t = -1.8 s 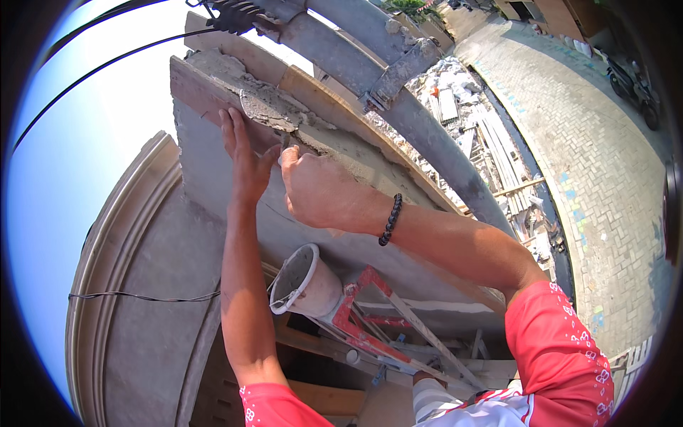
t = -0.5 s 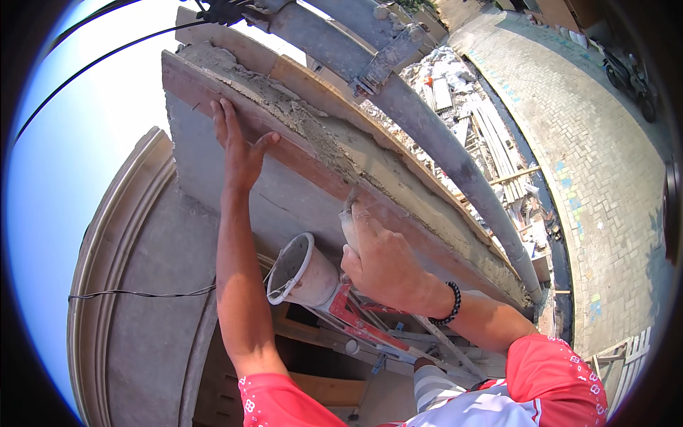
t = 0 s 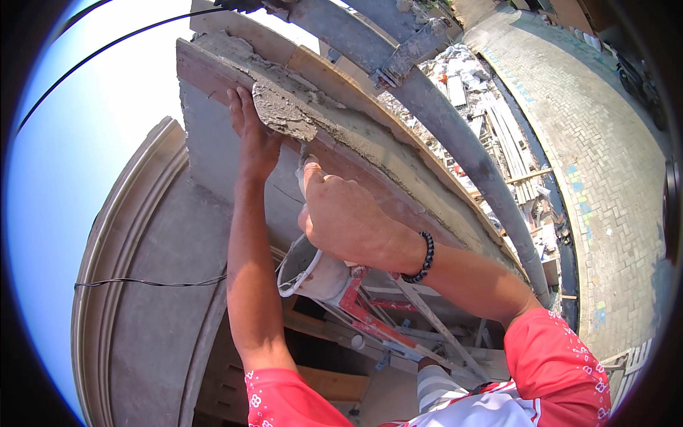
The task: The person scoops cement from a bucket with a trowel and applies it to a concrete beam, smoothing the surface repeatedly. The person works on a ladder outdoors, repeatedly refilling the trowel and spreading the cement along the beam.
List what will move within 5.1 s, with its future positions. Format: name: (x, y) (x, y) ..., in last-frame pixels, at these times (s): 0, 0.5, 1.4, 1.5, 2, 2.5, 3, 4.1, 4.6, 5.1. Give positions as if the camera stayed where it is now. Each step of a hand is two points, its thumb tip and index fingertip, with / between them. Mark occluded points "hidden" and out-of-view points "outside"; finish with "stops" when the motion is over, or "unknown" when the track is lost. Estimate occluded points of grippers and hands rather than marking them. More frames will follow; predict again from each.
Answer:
wooden-handled cement trowel: (303, 139) (256, 92) (427, 254) (456, 280) (518, 334) (513, 317) (401, 288) (438, 369) (421, 332) (474, 312)
white plastic cement bucket: (314, 271) (314, 271) (314, 271) (314, 271) (312, 266) (301, 265) (323, 324) (409, 336) (321, 327) (309, 267)
left hand: (285, 123)/(242, 87) (289, 123)/(246, 90) (301, 115)/(244, 84) (301, 117)/(239, 90) (284, 272)/(265, 276) (274, 280)/(261, 268) (295, 327)/(278, 290) (365, 331)/(354, 294) (285, 339)/(271, 316) (279, 289)/(277, 285)
right hand: (310, 210)/(320, 170) (260, 161)/(274, 133) (424, 302)/(432, 263) (450, 324)/(458, 293) (514, 368)/(525, 354) (512, 352)/(520, 333) (441, 310)/(433, 290) (455, 378)/(454, 380) (444, 347)/(445, 350) (496, 343)/(484, 336)

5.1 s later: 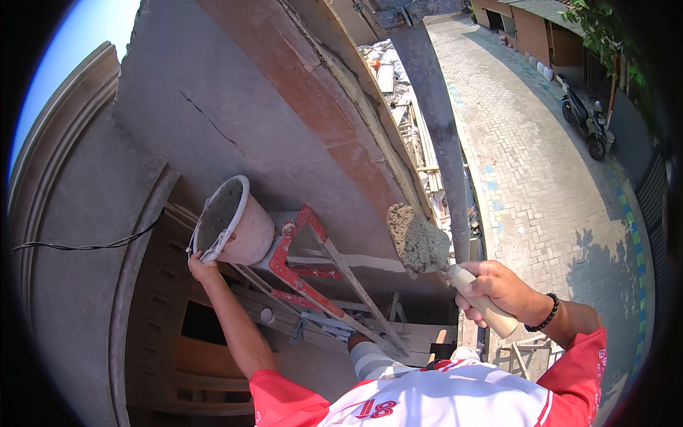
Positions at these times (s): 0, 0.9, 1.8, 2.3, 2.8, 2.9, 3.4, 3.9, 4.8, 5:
wooden-handled cement trowel: (442, 265) (380, 80) (343, 61) (335, 64) (312, 48) (316, 47) (312, 75) (365, 106) (396, 139) (346, 100)
white plastic cement bucket: (234, 223) (262, 216) stops
left hand: (195, 251)/(192, 247) (188, 223)/(165, 235) (295, 91)/(282, 28) (299, 91)/(284, 29) (310, 86)/(281, 30) (310, 85)/(281, 30) (293, 84)/(282, 36) (291, 91)/(280, 30) unknown
right hand: (471, 293)/(453, 289) (377, 99)/(371, 102) (319, 96)/(344, 76) (310, 115)/(330, 98) (296, 100)/(310, 87) (295, 106)/(310, 90) (311, 161)/(317, 111) (371, 157)/(374, 123) (386, 193)/(393, 154) (343, 158)/(352, 125)

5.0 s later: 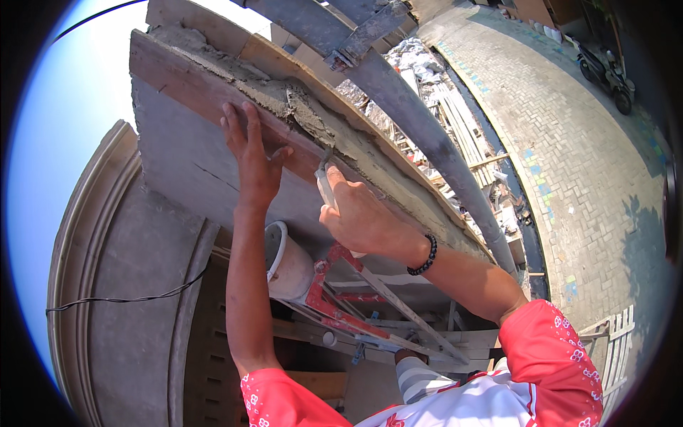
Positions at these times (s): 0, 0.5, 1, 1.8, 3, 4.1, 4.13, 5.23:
wooden-handled cement trowel: (327, 153) (359, 200) (310, 121) (294, 148) (374, 160) (381, 226) (388, 227) (399, 191)
right hand: (334, 210)/(341, 173) (367, 257)/(366, 207) (310, 167)/(317, 156) (317, 219)/(313, 177) (384, 208)/(381, 170) (384, 281)/(390, 238) (392, 284)/(398, 238) (410, 185)/(415, 204)

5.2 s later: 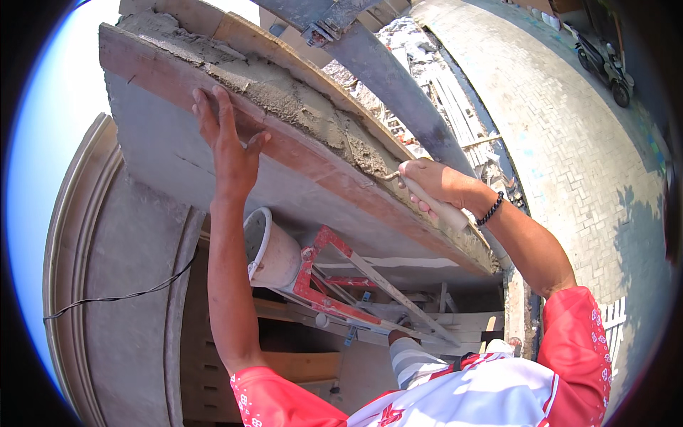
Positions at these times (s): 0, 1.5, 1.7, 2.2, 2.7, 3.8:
wooden-handled cement trowel: (391, 175) (314, 145) (264, 114) (347, 119) (401, 189) (424, 219)
right hand: (402, 169)/(407, 189) (324, 134)/(323, 160) (268, 98)/(277, 126) (356, 112)/(367, 129) (410, 183)/(416, 203) (432, 213)/(435, 230)

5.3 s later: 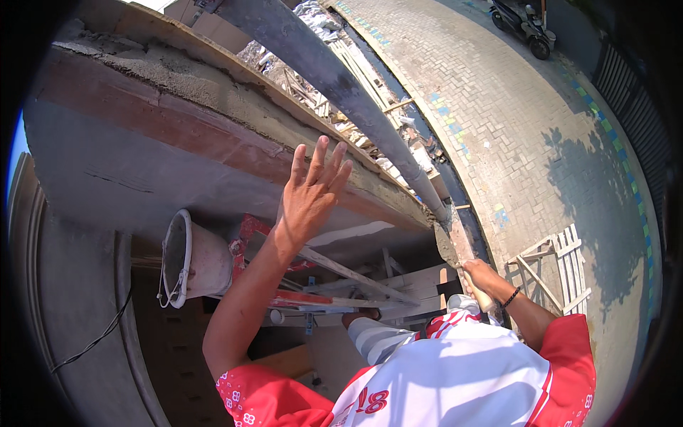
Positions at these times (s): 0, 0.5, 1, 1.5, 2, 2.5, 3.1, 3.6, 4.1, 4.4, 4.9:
wooden-handled cement trowel: (455, 260) (465, 262) (469, 257) (455, 257) (453, 263) (445, 253) (355, 215) (390, 220) (397, 266) (407, 225) (413, 231)
white plastic cement bucket: (196, 260) (196, 260) (196, 260) (196, 260) (180, 266) (116, 318) (303, 274) (347, 265) (360, 257) (365, 256) (393, 266)
left hand: (330, 195)/(344, 160) (330, 185)/(330, 165) (150, 287)/(116, 300) (141, 296)/(151, 299) (177, 291)/(180, 280) (164, 328)/(147, 307) (286, 300)/(264, 262) (320, 290)/(305, 249) (328, 275)/(318, 238) (334, 280)/(323, 243) (362, 277)/(351, 236)
right hand: (463, 264)/(461, 275) (474, 265)/(471, 277) (471, 268)/(476, 271) (458, 267)/(470, 267) (457, 275)/(466, 270) (462, 273)/(460, 266) (416, 234)/(393, 215) (413, 235)/(408, 222) (427, 266)/(415, 257) (445, 233)/(432, 220) (437, 235)/(440, 233)

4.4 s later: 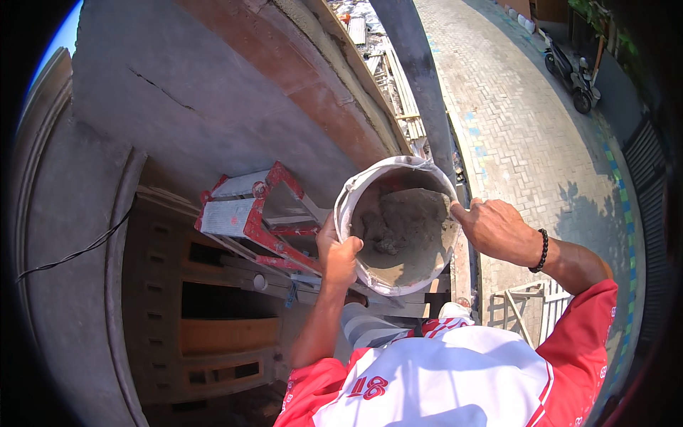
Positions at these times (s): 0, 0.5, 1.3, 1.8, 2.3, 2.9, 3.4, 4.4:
wooden-handled cement trowel: (440, 209) (439, 220) (432, 256) (445, 220) (469, 186) (464, 245) (428, 256) (457, 252)
white plastic cement bucket: (397, 225) (421, 242) (431, 225) (425, 206) (438, 201) (429, 223) (421, 224) (432, 232)
left hand: (357, 243)/(356, 205) (385, 247)/(385, 206) (393, 238)/(396, 193) (377, 226)/(376, 183) (413, 220)/(412, 184) (415, 242)/(432, 189) (393, 243)/(392, 190) (390, 246)/(390, 202)
right hand: (473, 226)/(463, 211) (460, 230)/(462, 229) (455, 279)/(449, 265) (485, 246)/(467, 222) (484, 220)/(480, 203) (483, 267)/(482, 258) (453, 282)/(441, 271) (484, 275)/(484, 264)

